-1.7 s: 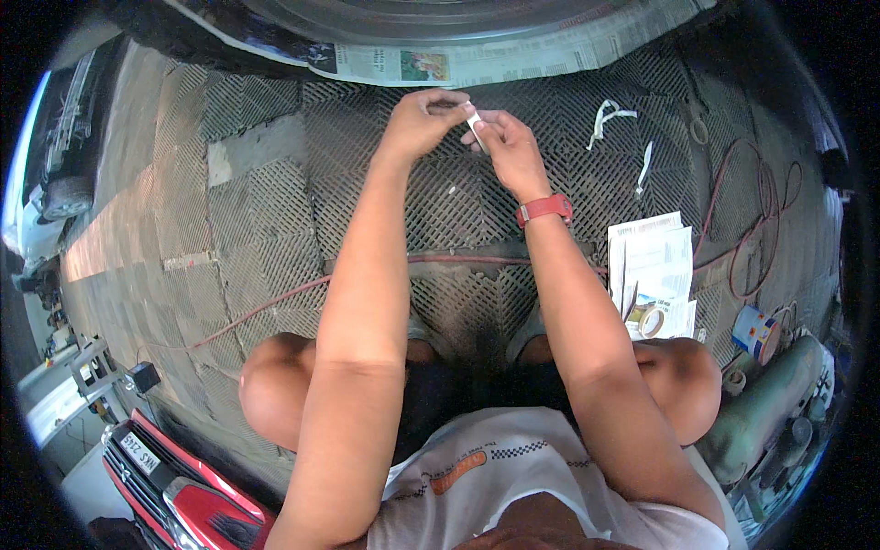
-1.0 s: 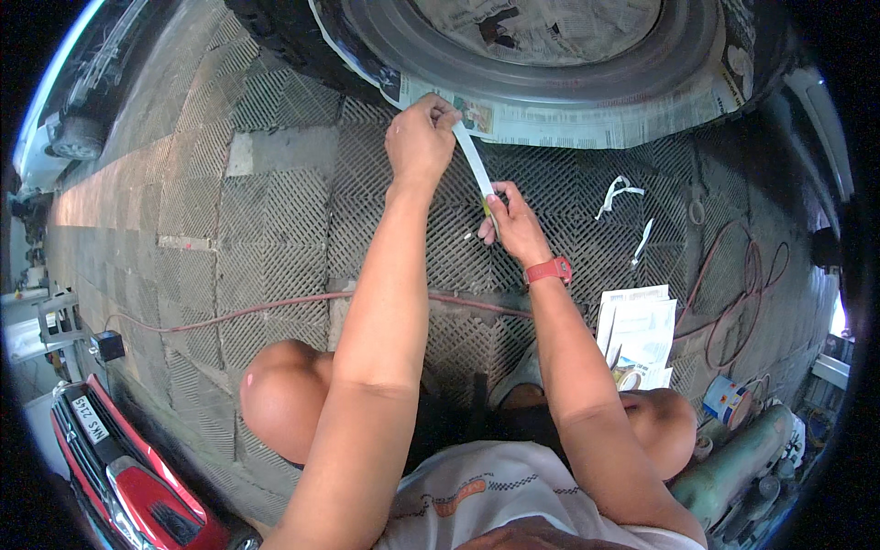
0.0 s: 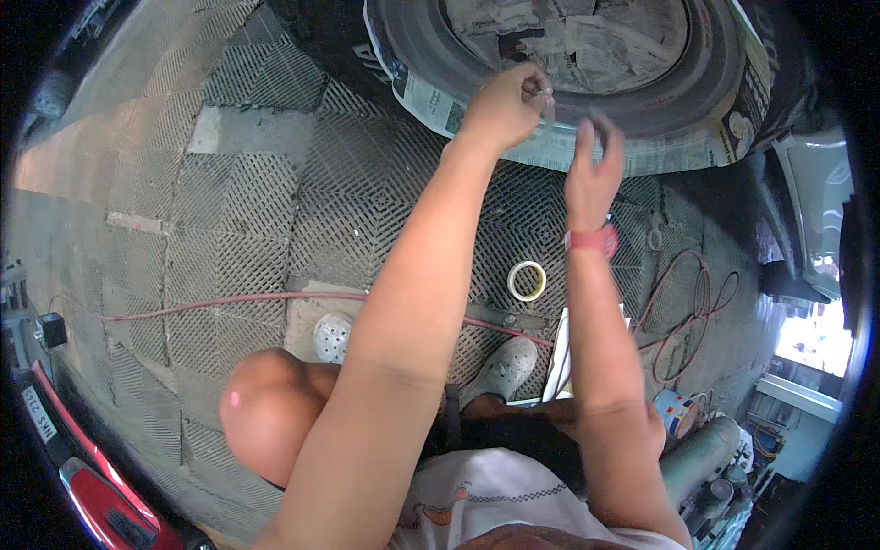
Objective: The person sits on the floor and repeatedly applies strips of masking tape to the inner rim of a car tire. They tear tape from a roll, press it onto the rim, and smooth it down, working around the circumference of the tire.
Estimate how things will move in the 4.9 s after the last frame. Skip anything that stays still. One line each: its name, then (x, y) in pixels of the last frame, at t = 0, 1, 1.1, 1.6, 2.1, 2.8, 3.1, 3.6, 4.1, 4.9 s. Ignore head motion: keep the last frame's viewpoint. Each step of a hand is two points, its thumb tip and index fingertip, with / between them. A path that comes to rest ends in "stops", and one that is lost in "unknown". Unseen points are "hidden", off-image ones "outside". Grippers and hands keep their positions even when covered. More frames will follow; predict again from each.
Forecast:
left hand: (550, 103)/(544, 91) (478, 45)/(475, 45) (483, 47)/(478, 46) (482, 35)/(485, 33) (477, 33)/(488, 23) (471, 30)/(485, 20) (474, 36)/(487, 25) (494, 50)/(488, 45) (489, 25)/(468, 17) (480, 20)/(456, 6)
right hand: (578, 130)/(587, 122) outside outside outside outside outside outside outside outside outside

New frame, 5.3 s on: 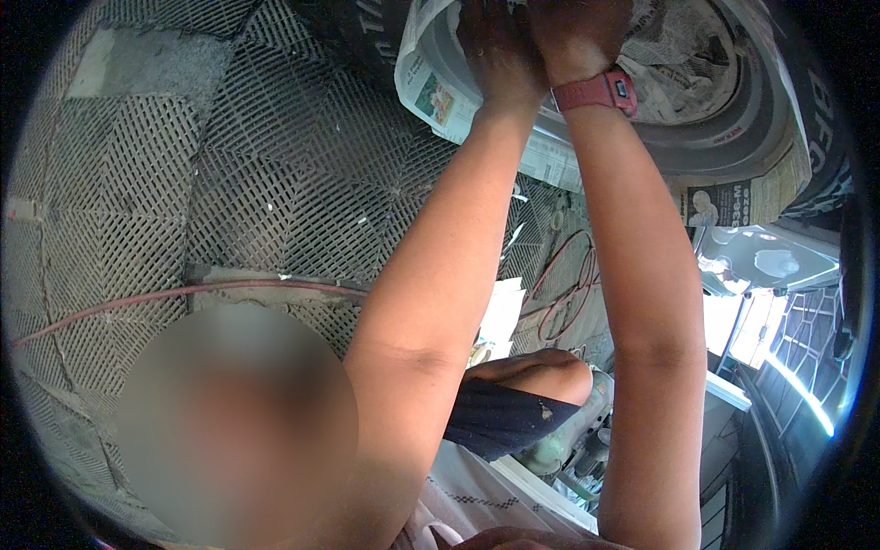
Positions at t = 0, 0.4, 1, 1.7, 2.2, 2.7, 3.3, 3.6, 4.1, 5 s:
left hand: (528, 5)/outside (526, 5)/outside (529, 6)/outside (518, 9)/outside outside outside outside outside outside outside

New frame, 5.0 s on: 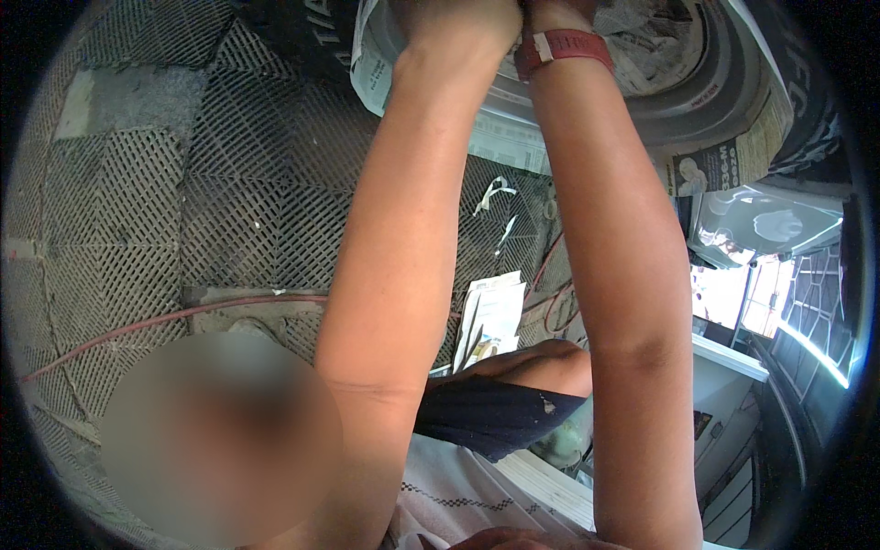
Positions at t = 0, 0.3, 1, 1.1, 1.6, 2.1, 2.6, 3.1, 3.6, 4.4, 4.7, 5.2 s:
left hand: outside outside outside outside outside outside outside (469, 2)/outside (461, 15)/outside (466, 30)/(429, 1) (473, 48)/(437, 19) (443, 22)/outside
right hand: outside (532, 5)/(538, 7) (489, 231)/(495, 225) (490, 233)/(497, 227) (492, 238)/(496, 230) (489, 240)/(495, 232) (496, 249)/(500, 238) (503, 254)/(505, 243) (510, 255)/(510, 243) (504, 253)/(507, 243) stops

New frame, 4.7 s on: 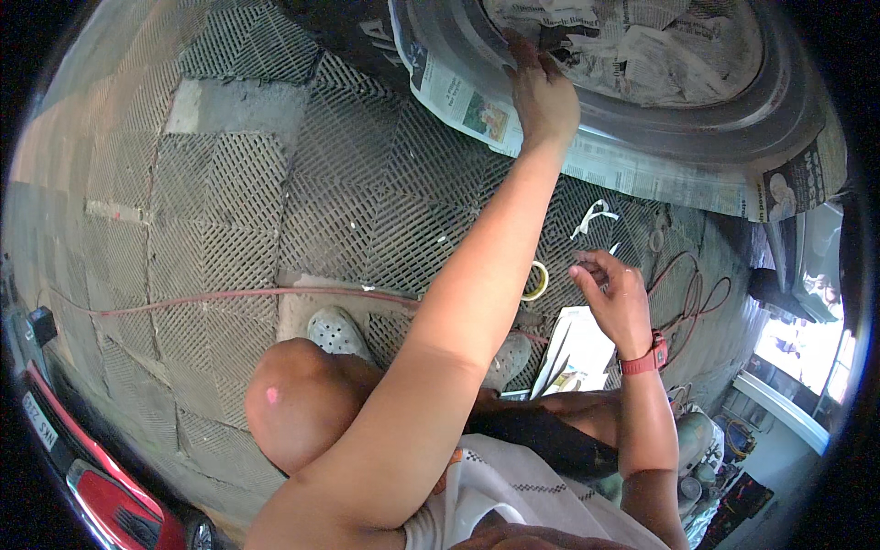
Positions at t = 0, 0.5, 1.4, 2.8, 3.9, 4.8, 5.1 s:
masking tape roll: (533, 280) (533, 280) (533, 280) (528, 276) (556, 217) (528, 257) (544, 282)
strip of masking tape: hidden hidden hidden hidden hidden (488, 96) (552, 176)
left hand: (542, 58)/(504, 32) (503, 34)/(476, 5) (510, 39)/(480, 1) (509, 49)/(516, 42) (566, 193)/(557, 180) (494, 89)/(479, 85) (573, 146)/(556, 133)
right hand: (576, 271)/(583, 261) (574, 270)/(582, 260) (577, 275)/(585, 264) (528, 299)/(528, 285) (562, 222)/(558, 214) (494, 255)/(503, 241) (539, 229)/(551, 223)

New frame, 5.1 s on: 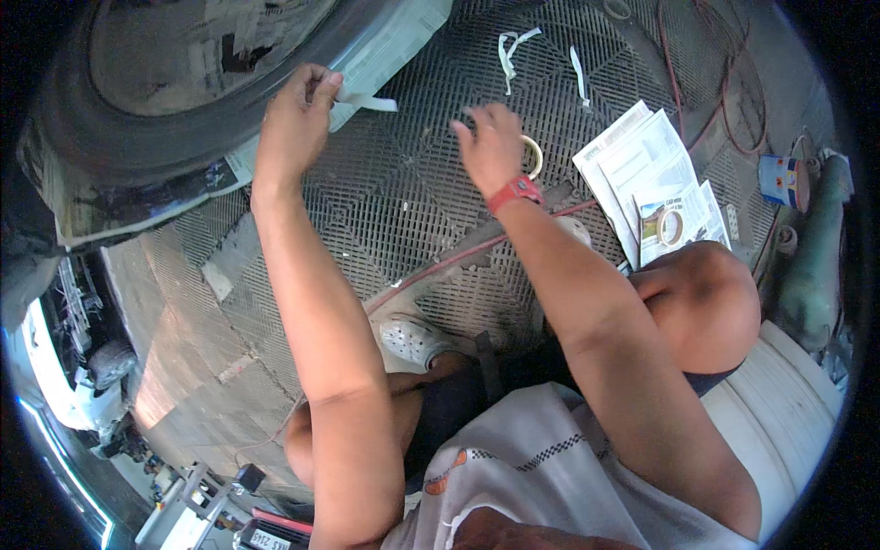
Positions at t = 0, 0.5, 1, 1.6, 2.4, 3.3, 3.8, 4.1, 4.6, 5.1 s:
strip of masking tape: (366, 102) (338, 47) (332, 62) (324, 24) (320, 2) hidden hidden hidden hidden hidden
left hand: (336, 74)/(329, 78) (327, 22)/(315, 25) (298, 16)/outside (313, 30)/(315, 7) outside outside outside outside outside (294, 3)/outside
right hand: (456, 125)/(466, 107) (346, 66)/(347, 72) (340, 71)/(339, 77) (332, 37)/(329, 45) (326, 10)/(317, 18) (319, 9)/(312, 13) (318, 4)/(309, 14) (324, 4)/(319, 15) (319, 2)/(315, 16) (328, 8)/(313, 21)

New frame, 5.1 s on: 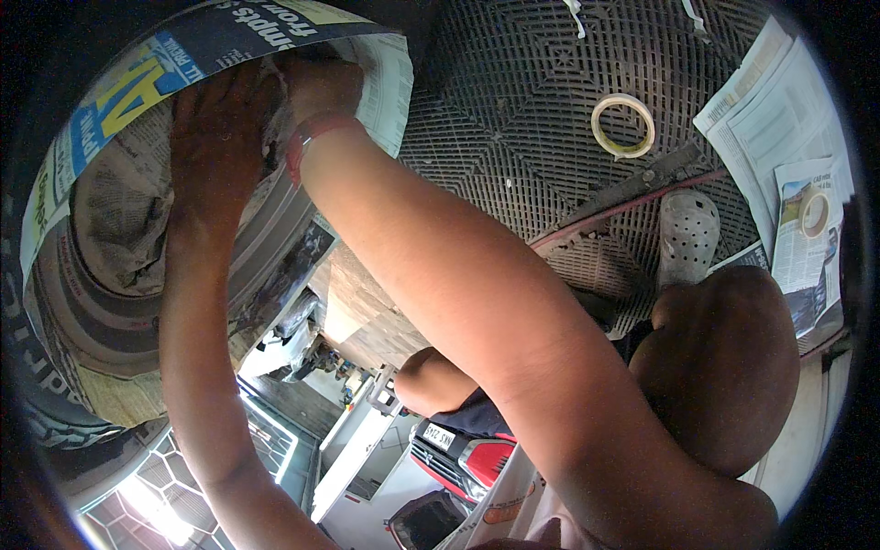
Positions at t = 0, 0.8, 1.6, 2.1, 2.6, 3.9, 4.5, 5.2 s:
left hand: (246, 110)/(265, 71) (249, 114)/(272, 70) (268, 110)/(281, 84) (272, 110)/(282, 86) (277, 109)/(284, 85) (277, 105)/(288, 77) (283, 108)/(297, 79) (353, 331)/(356, 323)
right hand: (291, 48)/(295, 60) (298, 54)/(295, 56) (311, 81)/(308, 79) (320, 67)/(324, 79) (314, 80)/(313, 73) (307, 78)/(297, 77) (306, 91)/(295, 83) (305, 92)/(304, 87)

